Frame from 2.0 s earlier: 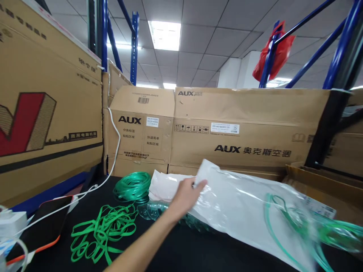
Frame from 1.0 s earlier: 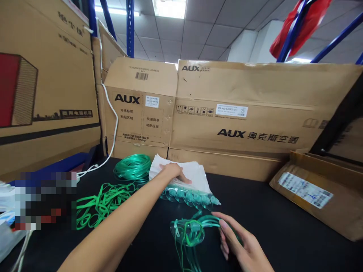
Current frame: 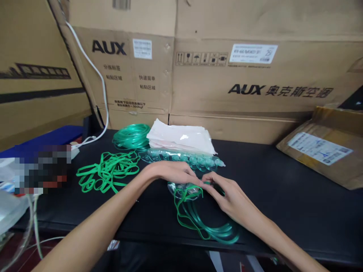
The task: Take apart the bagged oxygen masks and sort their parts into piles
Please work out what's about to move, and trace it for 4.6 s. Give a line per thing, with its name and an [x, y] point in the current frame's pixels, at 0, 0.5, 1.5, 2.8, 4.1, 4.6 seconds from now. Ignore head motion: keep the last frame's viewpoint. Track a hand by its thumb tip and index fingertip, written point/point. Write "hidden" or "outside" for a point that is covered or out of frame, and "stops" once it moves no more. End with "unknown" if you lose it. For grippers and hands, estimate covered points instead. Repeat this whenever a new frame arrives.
coiled green oxygen tube: [209, 219] [208, 219] [209, 215] [208, 206] [235, 176] [132, 109]
clear green oxygen mask: [185, 190] [182, 189] [179, 187] hidden [166, 178] [166, 178]
green elastic strap: [187, 208] [188, 207] [183, 206] [180, 210] stops
left hand: [210, 185]/[193, 191] [201, 186]/[196, 194] [195, 188]/[192, 194] [190, 181]/[191, 181] [228, 171]/[223, 174] [131, 109]/[130, 113]
right hand: [203, 183]/[203, 185] [200, 185]/[200, 184] [198, 191]/[196, 190] [222, 199]/[210, 196] unknown

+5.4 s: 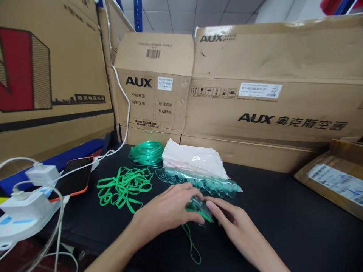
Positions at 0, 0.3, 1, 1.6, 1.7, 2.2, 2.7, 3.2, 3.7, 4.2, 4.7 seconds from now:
clear green oxygen mask: [198, 206] [208, 204] [212, 202] [244, 197] [244, 197] [212, 205] [219, 204] [212, 206] [221, 202] [211, 205] [223, 197]
green elastic strap: [196, 230] [209, 215] [195, 221] [219, 219] [220, 221] [208, 213] [201, 206] [206, 209] [207, 214] [211, 237] [205, 230]
left hand: [205, 222]/[203, 202] [205, 209]/[198, 190] [201, 209]/[203, 217] [207, 248]/[196, 248] [210, 256]/[197, 255] [210, 214]/[210, 211] [193, 204]/[192, 208] [210, 215]/[206, 216] [204, 205]/[205, 223] [209, 213]/[204, 217] [197, 212]/[196, 222]
right hand: [207, 204]/[199, 201] [209, 198]/[202, 193] [212, 195]/[212, 190] [249, 186]/[250, 190] [250, 186]/[250, 191] [208, 202]/[209, 194] [218, 195]/[218, 188] [209, 204]/[208, 194] [222, 192]/[221, 186] [212, 208]/[210, 195] [224, 192]/[223, 187]

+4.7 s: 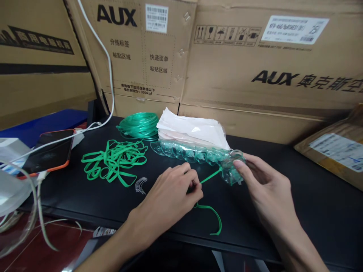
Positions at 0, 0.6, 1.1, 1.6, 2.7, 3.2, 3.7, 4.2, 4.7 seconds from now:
clear green oxygen mask: [233, 168] [243, 163] [237, 164] [240, 167] [210, 180] [206, 174] [199, 181] [203, 178] [199, 178]
green elastic strap: [205, 200] [207, 215] [213, 217] [173, 155] [125, 157] hidden hidden hidden hidden
small metal nose clip: hidden hidden hidden hidden [201, 178] [201, 169] [198, 177] [202, 171] [198, 170]
left hand: [197, 183]/[196, 193] [206, 186]/[201, 193] [216, 246]/[219, 228] [163, 154]/[164, 157] [202, 167]/[205, 180] [201, 164]/[205, 177] [196, 175]/[202, 177] [195, 174]/[199, 172] [195, 174]/[196, 175]
right hand: [230, 162]/[228, 157] [239, 158]/[241, 152] [235, 161]/[237, 153] [233, 161]/[233, 153] [204, 187]/[201, 171] [203, 171]/[196, 163] [201, 177]/[196, 171] [204, 172]/[203, 166] [200, 173]/[198, 164]

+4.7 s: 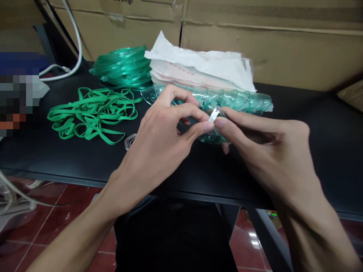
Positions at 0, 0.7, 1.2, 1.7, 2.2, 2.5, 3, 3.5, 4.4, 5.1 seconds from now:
clear green oxygen mask: hidden hidden hidden [254, 118] [245, 120] [249, 132] hidden [345, 63] [304, 82] hidden
small metal nose clip: [214, 116] [215, 121] [210, 128] [211, 131] [189, 139] [154, 147] hidden hidden hidden hidden
left hand: [210, 121]/[210, 124] [215, 129]/[221, 114] [212, 139]/[217, 119] [211, 143]/[219, 123] [191, 146]/[200, 132] [158, 152]/[160, 142] [191, 138]/[203, 122] [265, 104]/[265, 91] [249, 103]/[256, 92] [291, 84]/[287, 76]
right hand: [217, 120]/[214, 108] [222, 119]/[211, 133] [217, 121]/[215, 121] [214, 146]/[210, 131] [212, 138]/[210, 125] [216, 147]/[211, 129] [258, 135]/[247, 118] [302, 97]/[279, 91] [278, 103]/[266, 100] [316, 86]/[308, 72]

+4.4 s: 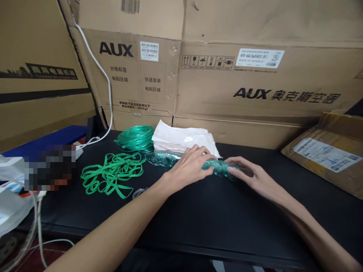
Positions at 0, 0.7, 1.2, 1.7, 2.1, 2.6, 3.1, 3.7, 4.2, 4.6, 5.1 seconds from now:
clear green oxygen mask: [221, 168] [231, 167] stops
clear green oxygen mask: [155, 159] [155, 159] [155, 159] [155, 159] [154, 157] [153, 157] [138, 149] [188, 183] [186, 188] stops
small metal nose clip: hidden hidden hidden hidden hidden hidden hidden hidden [142, 198] [139, 198] [163, 199]
left hand: [213, 167]/[216, 160] [224, 163]/[223, 157] unknown
right hand: [227, 169]/[224, 164] [238, 162]/[236, 153] [206, 169]/[174, 186] [257, 166]/[223, 162] [236, 160]/[231, 157] [229, 166]/[223, 161] [228, 166]/[223, 162] [199, 185]/[195, 170] [190, 191]/[185, 180] stops

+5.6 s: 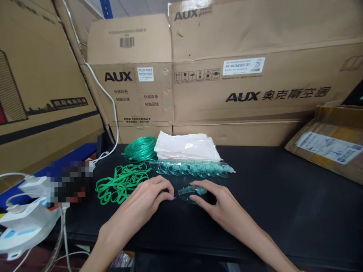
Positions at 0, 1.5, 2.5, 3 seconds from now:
clear green oxygen mask: [191, 193] [197, 191] stops
small metal nose clip: [174, 197] [184, 185] [190, 188] [190, 185]
left hand: [172, 192]/[174, 200] [187, 191]/[178, 188] [190, 182]/[190, 195] [192, 184]/[193, 193]
right hand: [191, 194]/[188, 184] [191, 186]/[189, 189] [190, 194]/[187, 181] [190, 193]/[187, 181]

